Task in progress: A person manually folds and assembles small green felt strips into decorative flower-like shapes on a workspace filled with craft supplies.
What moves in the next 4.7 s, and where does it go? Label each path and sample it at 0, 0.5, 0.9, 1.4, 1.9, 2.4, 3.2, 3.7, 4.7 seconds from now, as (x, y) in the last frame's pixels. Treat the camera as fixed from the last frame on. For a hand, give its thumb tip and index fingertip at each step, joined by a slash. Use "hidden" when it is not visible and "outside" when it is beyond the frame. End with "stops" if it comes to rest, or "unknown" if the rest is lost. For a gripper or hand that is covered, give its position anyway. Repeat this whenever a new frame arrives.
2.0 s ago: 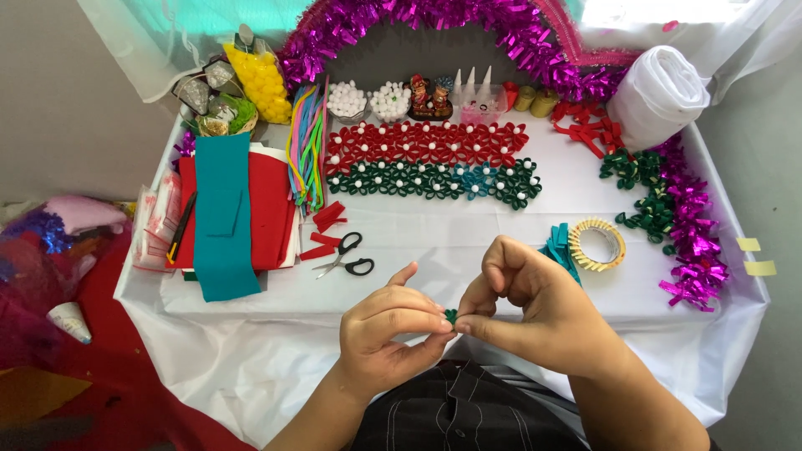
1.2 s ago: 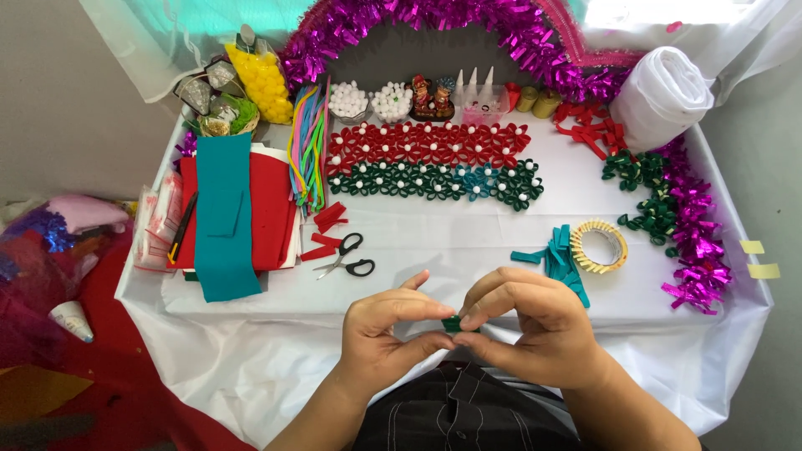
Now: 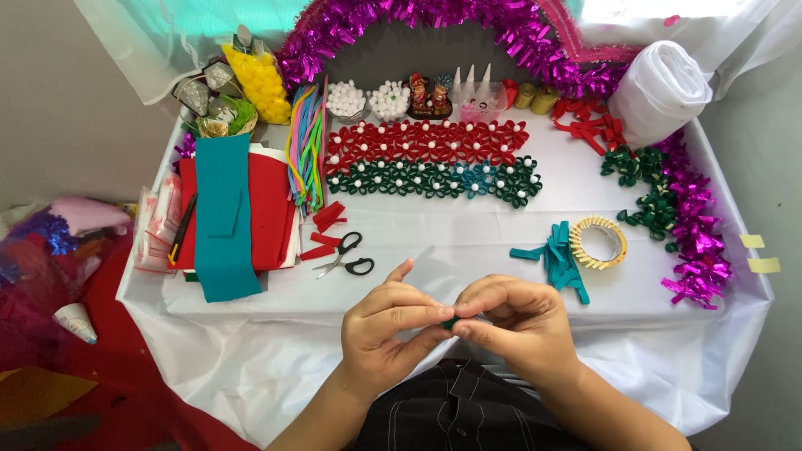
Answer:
dark green felt petal bundle: (450, 322) (458, 317) (450, 316) (455, 325) (458, 330) (456, 320) (454, 315) (449, 301) (425, 284)
left hand: (450, 329)/(445, 314) (443, 323)/(449, 314) (439, 322)/(436, 317) (443, 334)/(442, 317) (447, 333)/(449, 330) (450, 327)/(442, 319) (451, 327)/(446, 315) (447, 310)/(441, 290) (421, 285)/(426, 278)
right hand: (457, 329)/(461, 316) (452, 331)/(469, 308) (458, 347)/(460, 302) (458, 345)/(457, 312) (462, 348)/(449, 318) (463, 351)/(458, 302) (460, 324)/(464, 312) (460, 317)/(464, 305) (618, 228)/(620, 224)

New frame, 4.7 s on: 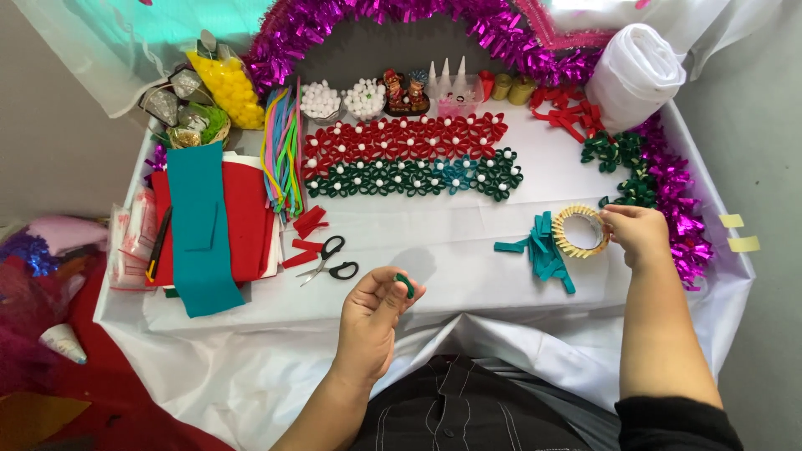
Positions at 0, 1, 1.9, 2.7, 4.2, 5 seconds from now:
dark green felt petal bundle: (405, 284) (415, 275) (405, 261) (397, 268) (404, 280) (413, 285)
small piece of yellow double-sided tape: (601, 217) (578, 209) (433, 291) (432, 294) (433, 312) (437, 317)
left hand: (401, 285)/(406, 277) (410, 281)/(414, 283) (433, 299)/(408, 263) (430, 304)/(403, 272) (432, 319)/(410, 282) (431, 318)/(422, 288)
right hand: (600, 213)/(602, 209) (583, 206)/(584, 204) (442, 295)/(437, 294) (440, 298)/(437, 295) (434, 315)/(440, 311) (448, 319)/(451, 304)

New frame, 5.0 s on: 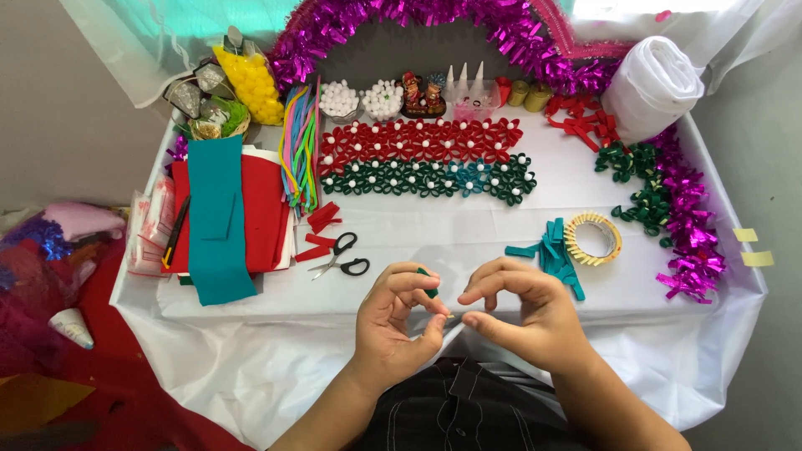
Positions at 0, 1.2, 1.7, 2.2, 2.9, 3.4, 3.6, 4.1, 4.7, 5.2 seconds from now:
dark green felt petal bundle: (427, 283) (437, 289) (448, 299) (451, 295) (450, 302) (361, 262) (383, 262) (379, 263) (381, 266) (412, 272)
dark green folded felt petal: (618, 212) (618, 212) (618, 212) (618, 212) (618, 212) (618, 212) (618, 212) (618, 212) (624, 204) (590, 189)
teal felt strip: hidden hidden hidden hidden hidden hidden (544, 254) (543, 229) stops
small piece of yellow double-sided tape: (450, 316) (454, 313) (445, 309) (450, 310) (443, 307) (354, 266) (376, 267) (371, 268) (373, 269) (405, 275)
left hand: (443, 317)/(437, 286) (437, 298)/(426, 275) (454, 316)/(439, 302) (451, 312)/(446, 306) (437, 307)/(437, 304) (348, 268)/(350, 259) (371, 268)/(372, 258) (364, 271)/(368, 261) (367, 272)/(371, 264) (399, 277)/(404, 270)
right hand: (461, 318)/(464, 304) (456, 315)/(461, 314) (449, 310)/(453, 309) (454, 309)/(462, 311) (449, 315)/(463, 289) (569, 232)/(574, 222) (537, 263)/(532, 245) (553, 241)/(545, 227) (620, 205)/(614, 200) (591, 204)/(596, 187)

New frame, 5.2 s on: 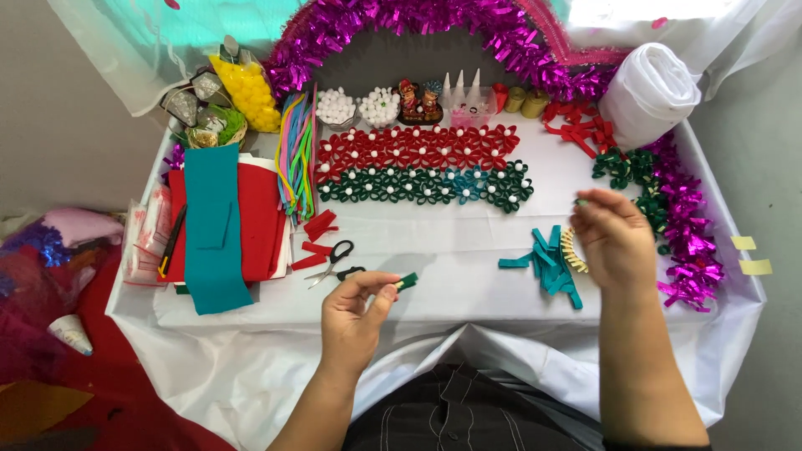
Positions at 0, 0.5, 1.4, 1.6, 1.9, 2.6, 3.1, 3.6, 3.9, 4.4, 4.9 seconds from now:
dark green felt petal bundle: (406, 282) (418, 288) (437, 304) (438, 304) (440, 307) (441, 309) (450, 321) (448, 331) (447, 330) (437, 322) (450, 319)
dark green folded felt petal: (581, 203) (514, 305) (419, 347) (409, 343) (401, 337) (395, 336) (402, 344) (403, 353) (401, 350) (393, 331) (405, 331)
left hand: (392, 288)/(398, 280) (404, 295)/(408, 287) (427, 314)/(428, 311) (428, 317)/(430, 312) (430, 318)/(432, 317) (432, 322)/(434, 321) (447, 342)/(436, 328) (441, 344)/(434, 309) (436, 334)/(436, 323) (428, 328)/(426, 320) (449, 348)/(433, 311)
right hand: (588, 212)/(593, 195) (512, 295)/(516, 274) (439, 320)/(465, 303) (440, 320)/(466, 303) (440, 323)/(462, 306) (441, 323)/(468, 309) (441, 332)/(446, 318) (451, 345)/(467, 332) (446, 350)/(466, 326) (453, 357)/(470, 308) (458, 333)/(478, 309)

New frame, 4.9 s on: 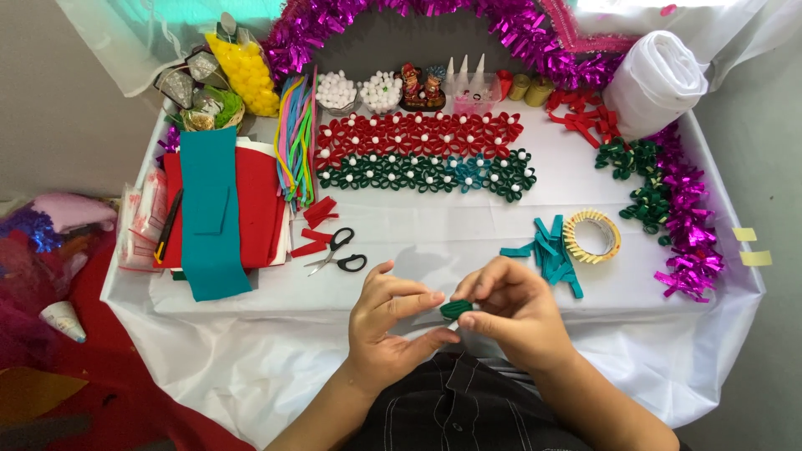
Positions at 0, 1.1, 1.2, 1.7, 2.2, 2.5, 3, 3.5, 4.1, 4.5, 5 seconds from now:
dark green felt petal bundle: (455, 308) (404, 274) (406, 271) (412, 294) (414, 303) (410, 305) (405, 309) (407, 311) (409, 314) (410, 313) (438, 294)
small piece of yellow double-sided tape: hidden (601, 217) (600, 218) (576, 217) (456, 294) (452, 295) (446, 302) (448, 313) (450, 315) (453, 313) (469, 304)
left hand: (454, 337)/(438, 299) (398, 276)/(408, 256) (398, 274)/(407, 254) (406, 290)/(422, 284) (452, 299)/(451, 293) (454, 304)/(447, 300) (442, 302)/(437, 308) (442, 310)/(437, 315) (445, 317)/(439, 320) (450, 317)/(445, 317) (436, 299)/(445, 261)
right hand: (463, 322)/(484, 298) (602, 215)/(601, 217) (602, 214)/(602, 218) (584, 216)/(579, 214) (466, 292)/(462, 294) (461, 296)/(457, 298) (454, 314)/(446, 300) (458, 315)/(457, 303) (455, 317)/(455, 311) (459, 313)/(463, 316) (473, 304)/(476, 310)

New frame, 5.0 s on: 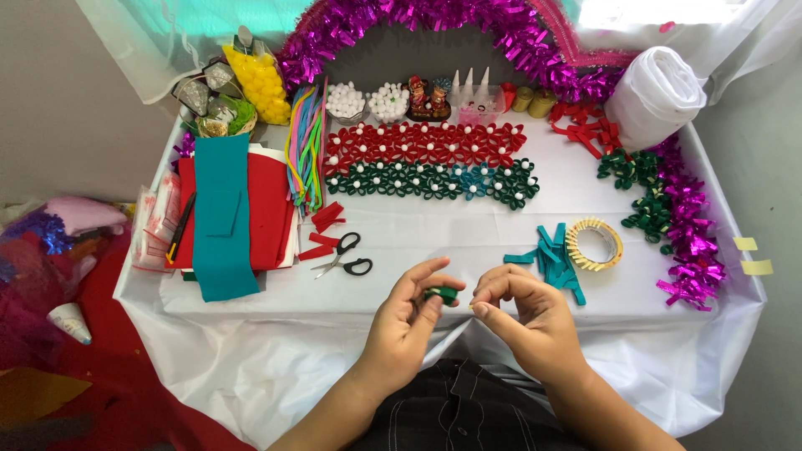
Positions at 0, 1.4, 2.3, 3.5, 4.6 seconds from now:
dark green felt petal bundle: (441, 294) (457, 313) (467, 306) (467, 318) (461, 315)
left hand: (440, 299)/(449, 263) (462, 328)/(441, 291) (465, 322)/(460, 319) (463, 330)/(463, 322) (459, 317)/(467, 322)
right hand: (475, 305)/(478, 310) (473, 311)/(472, 319) (462, 312)/(476, 322) (467, 322)/(477, 312) (463, 320)/(471, 311)

